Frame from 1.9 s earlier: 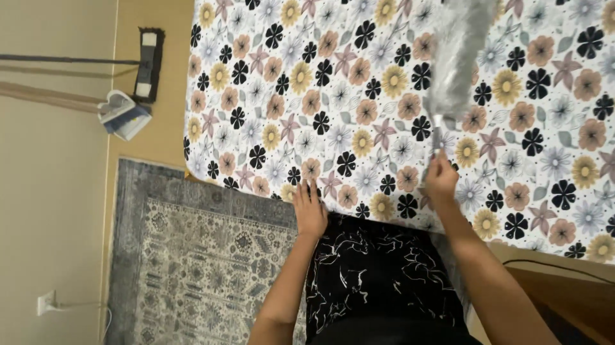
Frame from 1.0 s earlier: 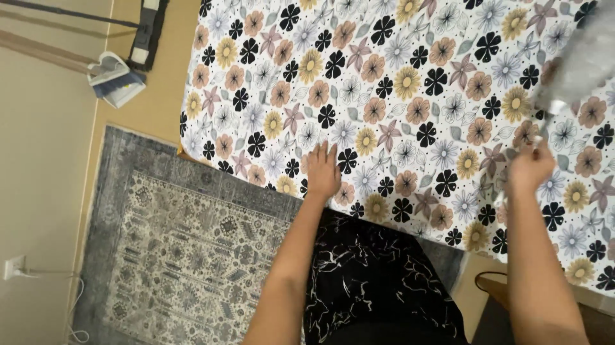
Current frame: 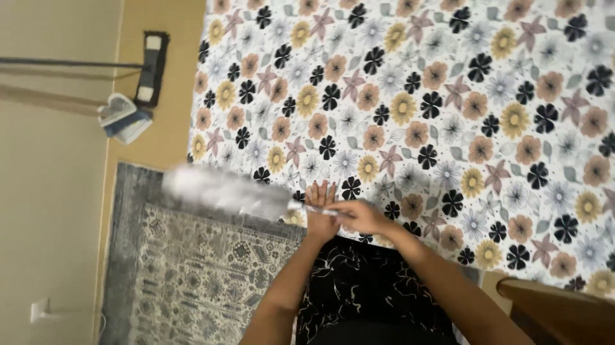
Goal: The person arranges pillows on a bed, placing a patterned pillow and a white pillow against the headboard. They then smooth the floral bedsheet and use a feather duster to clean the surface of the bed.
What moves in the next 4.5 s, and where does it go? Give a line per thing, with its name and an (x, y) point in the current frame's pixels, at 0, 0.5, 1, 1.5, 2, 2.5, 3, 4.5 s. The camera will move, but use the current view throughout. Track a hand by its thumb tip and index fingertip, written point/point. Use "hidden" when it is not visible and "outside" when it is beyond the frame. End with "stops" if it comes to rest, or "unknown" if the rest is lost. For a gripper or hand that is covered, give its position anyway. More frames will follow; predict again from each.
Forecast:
grey fluffy feather duster: (242, 195) (592, 123) outside (387, 40) outside (257, 110) (504, 96) (270, 259)
left hand: (340, 211)/(332, 184) (369, 174)/(370, 155) (422, 164)/(427, 125) (400, 171)/(408, 142) (386, 171)/(393, 146) (349, 210)/(352, 202) (350, 210)/(355, 186) (335, 268)/(339, 264)
right hand: (337, 223)/(325, 211) (555, 219)/(551, 212) outside (407, 142)/(403, 137) (524, 150)/(511, 156) (318, 171)/(310, 155) (434, 175)/(428, 174) (360, 301)/(347, 288)

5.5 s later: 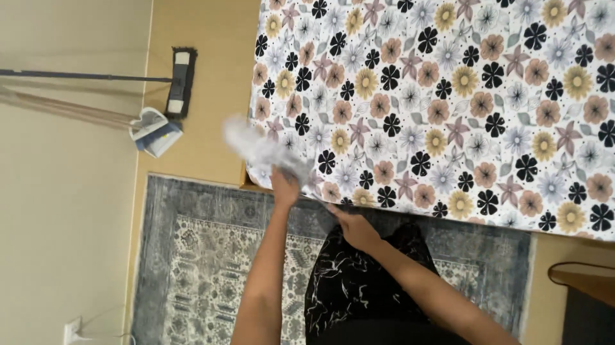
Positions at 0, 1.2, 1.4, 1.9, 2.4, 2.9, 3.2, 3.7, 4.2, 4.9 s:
grey fluffy feather duster: (275, 157) (316, 105) (495, 70) (273, 138) (392, 109) (232, 118) (330, 67) (226, 16) (335, 29) (391, 13)
left hand: (295, 180)/(277, 166) (286, 194)/(269, 175) (297, 188)/(275, 177) (317, 181)/(298, 164) (199, 202)/(196, 188) (192, 193)/(196, 188) (178, 146)/(184, 142) (187, 86)/(194, 86) (209, 15)/(217, 22) outside
right hand: (340, 222)/(329, 204) (370, 199)/(368, 189) (454, 186)/(463, 164) (337, 199)/(330, 184) (340, 183)/(345, 178) (252, 196)/(257, 185) (285, 154)/(298, 148) (233, 102)/(241, 94) (263, 81)/(278, 80) (310, 50)/(321, 54)

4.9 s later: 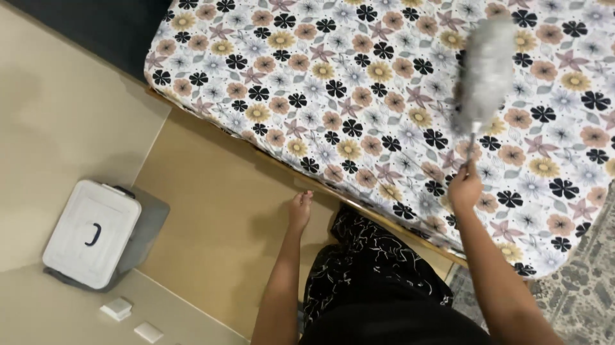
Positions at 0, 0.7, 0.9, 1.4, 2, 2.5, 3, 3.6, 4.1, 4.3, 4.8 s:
grey fluffy feather duster: (485, 84) (274, 103) (392, 22) (287, 44) (391, 66) (242, 94) (333, 79) (188, 56) (229, 30) (131, 21) (315, 109)
left hand: (308, 194)/(312, 195) (276, 142)/(256, 149) (276, 126)/(260, 119) (238, 108)/(217, 78) (236, 113)/(213, 86) (217, 95)/(216, 88) (156, 63)/(149, 58) (165, 68)/(156, 46) (158, 67)/(154, 45) (169, 79)/(166, 67) (161, 69)/(156, 48)
right hand: (463, 168)/(469, 159) (349, 165)/(341, 150) (392, 120)/(394, 114) (293, 135)/(300, 113) (354, 146)/(364, 142) (272, 171)/(277, 153) (272, 131)/(283, 129) (198, 133)/(205, 117) (203, 109)/(212, 99) (160, 86)/(166, 72) (259, 127)/(274, 128)

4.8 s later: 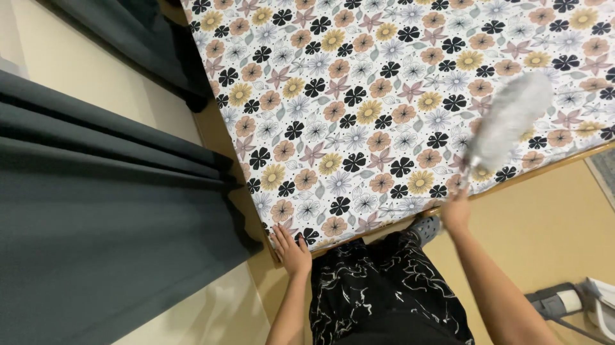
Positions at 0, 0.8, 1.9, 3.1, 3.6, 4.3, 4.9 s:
grey fluffy feather duster: (503, 128) (352, 118) (303, 187) (325, 182) (412, 139) (417, 97) (226, 143)
left hand: (300, 237)/(279, 224) (314, 236)/(278, 224) (363, 237)/(362, 206) (300, 261)/(279, 247) (299, 243)/(273, 229) (294, 255)/(273, 241) (258, 213)/(248, 187)
right hand: (449, 191)/(461, 179) (415, 202)/(413, 185) (402, 215)/(392, 205) (402, 255)/(403, 259) (407, 228)/(411, 231) (422, 187)/(431, 174) (276, 211)/(273, 194)

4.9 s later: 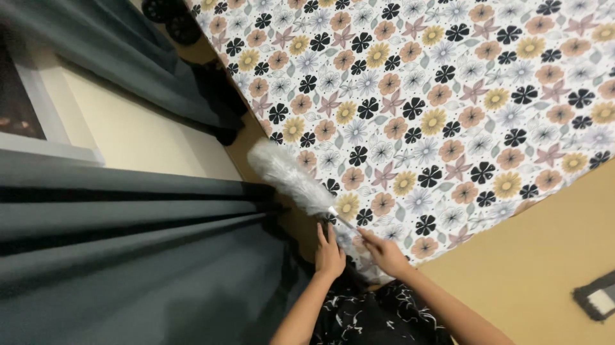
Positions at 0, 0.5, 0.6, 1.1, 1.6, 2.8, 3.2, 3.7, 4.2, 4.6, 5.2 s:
grey fluffy feather duster: (299, 184) (385, 139) (324, 175) (462, 146) (276, 148) (429, 119) (522, 69) (259, 99) (470, 39) (229, 85) (379, 80)
left hand: (342, 247)/(326, 223) (314, 255)/(288, 234) (320, 251)/(291, 233) (344, 237)/(334, 210) (284, 204)/(278, 180) (322, 193)/(301, 170) (325, 166)/(308, 137) (281, 127)/(265, 104) (277, 129)/(258, 104) (253, 152)/(232, 145) (249, 111)/(248, 117)
right hand: (366, 245)/(359, 227) (405, 224)/(406, 228) (377, 252)/(375, 241) (445, 235)/(446, 225) (325, 220)/(324, 205) (441, 222)/(446, 212) (487, 165)/(486, 161) (307, 160)/(305, 155) (417, 105)/(421, 103) (288, 144)/(282, 129) (340, 161)/(344, 157)

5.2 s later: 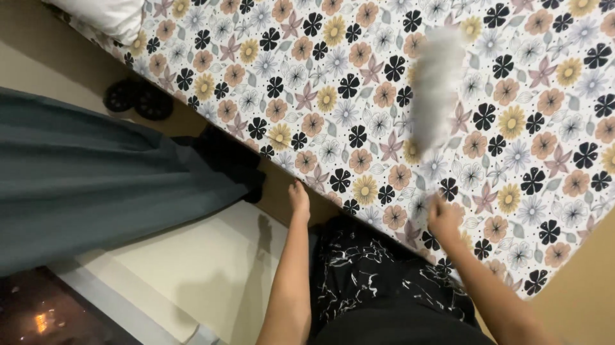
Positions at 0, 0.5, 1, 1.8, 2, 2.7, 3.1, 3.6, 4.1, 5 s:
grey fluffy feather duster: (435, 101) (397, 126) (477, 131) (486, 91) (336, 114) (446, 17) (230, 183) outside (177, 85) (250, 100)
left hand: (297, 181)/(293, 184) (329, 193)/(329, 197) (363, 218)/(362, 221) (305, 172)/(302, 172) (296, 164)/(297, 167) (299, 176)/(299, 175) (302, 187)/(301, 185) (293, 181)/(284, 177) (279, 152)/(253, 138) (303, 181)/(283, 159)
right hand: (431, 202)/(430, 194) (478, 212)/(484, 213) (473, 223)/(466, 239) (447, 174)/(447, 173) (391, 193)/(390, 184) (437, 91)/(432, 94) (319, 169)/(298, 166) (365, 53)/(362, 48) (265, 105)/(259, 101) (333, 152)/(332, 145)

